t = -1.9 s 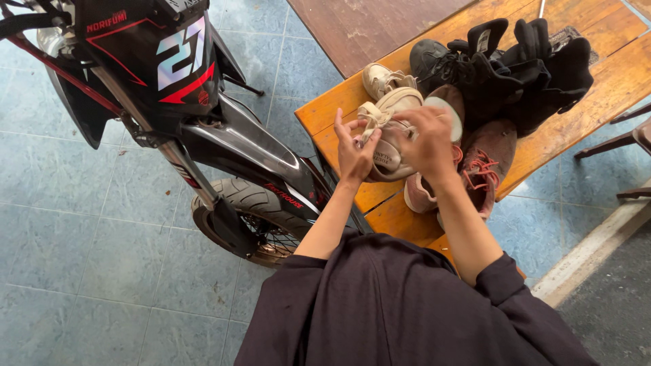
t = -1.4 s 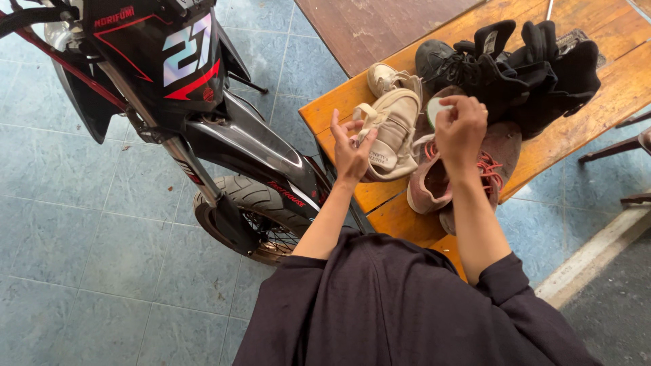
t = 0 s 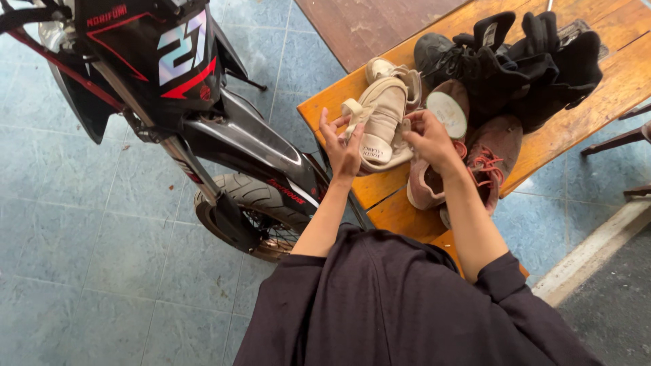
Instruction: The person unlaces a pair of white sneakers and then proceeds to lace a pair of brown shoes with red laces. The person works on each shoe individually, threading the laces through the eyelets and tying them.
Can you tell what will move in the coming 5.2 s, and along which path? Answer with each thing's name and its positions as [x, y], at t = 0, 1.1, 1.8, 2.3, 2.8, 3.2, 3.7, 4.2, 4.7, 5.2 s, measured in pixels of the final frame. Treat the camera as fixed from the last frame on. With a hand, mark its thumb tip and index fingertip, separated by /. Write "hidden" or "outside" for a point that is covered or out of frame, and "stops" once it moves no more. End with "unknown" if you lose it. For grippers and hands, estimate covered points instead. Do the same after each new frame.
white high-top sneaker: [381, 122] [366, 134] [349, 123] [348, 109] [345, 105] [350, 115] [349, 117] [349, 112] [349, 97] [348, 103]
white high-top sneaker: [394, 77] [394, 77] [394, 77] [389, 71] [383, 74] [383, 74] [383, 74] [380, 75] [378, 83] [377, 95]
left hand: [361, 126]/[326, 109] [344, 131]/[337, 127] [340, 131]/[329, 125] [337, 126]/[327, 121] [345, 129]/[334, 130] [339, 135]/[334, 137] [339, 138]/[337, 138] [336, 131]/[332, 133] [346, 118]/[334, 110] [370, 118]/[370, 115]
right hand: [401, 134]/[405, 120] [430, 96]/[434, 87] [372, 112]/[374, 103] [397, 99]/[397, 82] [363, 131]/[356, 114] [364, 97]/[363, 90] [350, 120]/[342, 107] [395, 89]/[391, 74] [388, 105]/[388, 96] [390, 102]/[400, 93]

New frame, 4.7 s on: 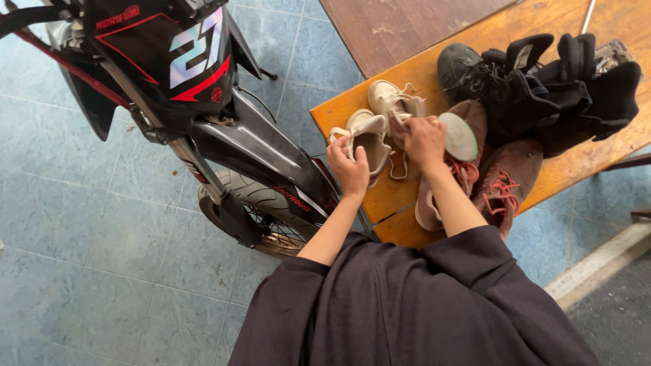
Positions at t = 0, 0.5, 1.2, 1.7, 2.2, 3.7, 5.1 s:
white high-top sneaker: [367, 142] [364, 155] stops
white high-top sneaker: [396, 109] [393, 119] [419, 99] [418, 110] [432, 115] [403, 118] [410, 120]
left hand: [360, 148]/[347, 139] [385, 150]/[385, 147] [407, 135]/[404, 121] [414, 141]/[417, 136] [427, 152]/[429, 138] [382, 135]/[372, 118] [387, 144]/[378, 120]
right hand: [404, 135]/[405, 126] [406, 130]/[418, 122] [422, 143]/[431, 140] [426, 156]/[435, 149] [433, 139]/[437, 128] [438, 149]/[448, 129] [432, 132]/[434, 127]

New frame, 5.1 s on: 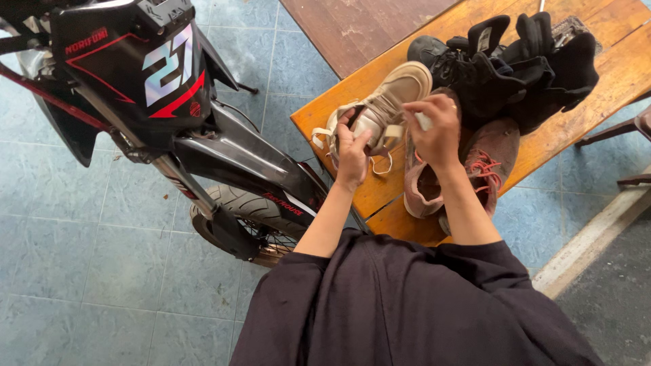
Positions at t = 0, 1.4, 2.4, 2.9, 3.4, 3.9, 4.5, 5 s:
white high-top sneaker: [387, 107] [398, 120] [404, 115] [400, 112] [395, 116] stops
left hand: [367, 131]/[356, 109] [387, 152]/[381, 111] [387, 148]/[376, 108] [385, 149]/[374, 108] [381, 152]/[373, 110] [380, 151]/[374, 109] [378, 146]/[370, 103] [375, 148]/[364, 109]
right hand: [407, 113]/[408, 108] [432, 79]/[430, 77] [460, 93]/[469, 100] [399, 113]/[405, 111] [394, 116]/[401, 120] [393, 119]/[399, 122] [398, 121]/[404, 124] [408, 129]/[409, 131]

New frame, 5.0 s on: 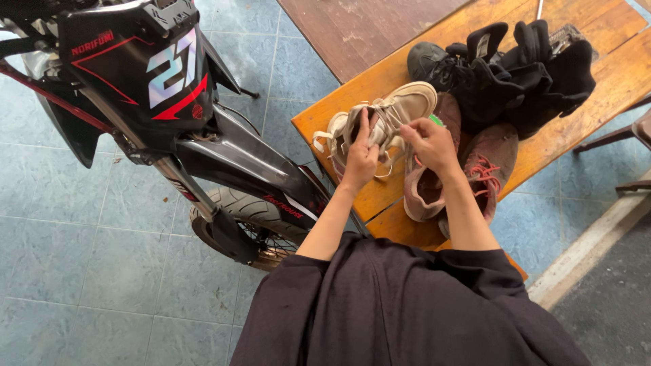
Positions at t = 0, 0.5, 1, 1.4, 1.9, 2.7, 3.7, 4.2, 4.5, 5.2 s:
white high-top sneaker: [391, 115] [404, 118] [400, 118] [398, 121] [391, 119] [390, 115] [392, 117] [396, 124] [396, 123] [391, 115]
left hand: [374, 149]/[362, 110] [381, 148]/[373, 106] [383, 151]/[377, 110] [377, 149]/[369, 108] [377, 146]/[367, 106] [375, 149]/[362, 109] [379, 146]/[373, 105] [376, 151]/[372, 108] [378, 147]/[375, 103] [377, 148]/[365, 104]
right hand: [406, 130]/[407, 133] [424, 127]/[419, 130] [403, 126]/[409, 121] [432, 144]/[434, 145] [416, 123]/[427, 133] [411, 131]/[414, 130] [421, 124]/[417, 126] [482, 79]/[494, 54] [433, 104]/[443, 91] [406, 126]/[404, 129]

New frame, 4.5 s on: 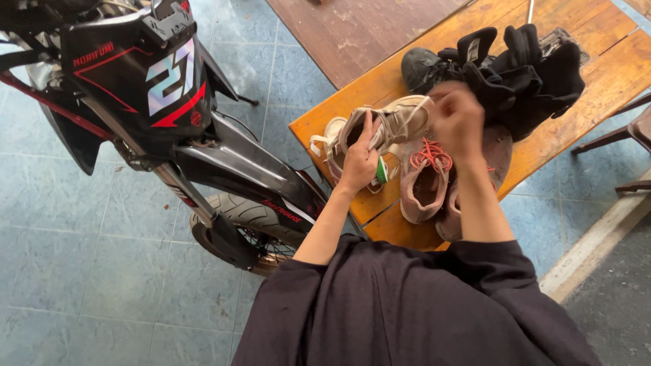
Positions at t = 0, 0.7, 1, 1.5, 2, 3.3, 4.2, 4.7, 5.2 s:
white high-top sneaker: [390, 124] [384, 116] [384, 123] [378, 113] [379, 113] [369, 110] [373, 131] stops
left hand: [373, 148]/[368, 105] [372, 149]/[358, 106] [370, 151]/[358, 108] [369, 143]/[349, 103] [367, 142]/[349, 101] [356, 140]/[337, 99] [362, 156]/[344, 112] [362, 153]/[342, 111] [351, 141]/[320, 106]
right hand: [426, 105]/[435, 92] [399, 127]/[398, 130] [399, 131]/[400, 134] [412, 124]/[409, 127] [422, 122]/[416, 122] [429, 139]/[429, 138] [380, 123]/[382, 118] [375, 135]/[375, 137] [395, 133]/[386, 136]

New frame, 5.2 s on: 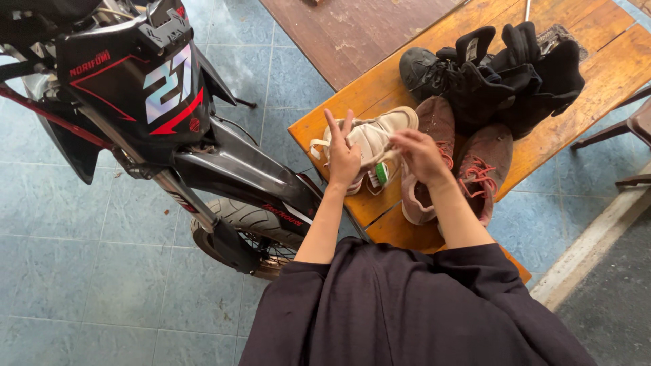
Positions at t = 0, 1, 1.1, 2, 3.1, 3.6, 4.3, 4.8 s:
white high-top sneaker: [342, 161] [342, 161] [342, 161] [342, 161] [342, 161] [342, 161] [327, 137] [331, 104]
white high-top sneaker: [373, 137] [379, 136] [377, 137] [385, 146] [373, 131] [372, 128] [406, 76] [391, 87]
left hand: [354, 144]/[323, 110] [353, 143]/[320, 108] [353, 143]/[319, 108] [363, 148]/[331, 113] [349, 132]/[322, 118] [357, 124]/[341, 118] [362, 152]/[350, 143] [354, 155]/[338, 140]
right hand: [399, 136]/[391, 139] [417, 133]/[416, 146] [409, 135]/[414, 132] [441, 124]/[441, 130] [388, 154]/[389, 135] [371, 152]/[376, 131] [440, 50]/[432, 49] [410, 59]/[407, 56]

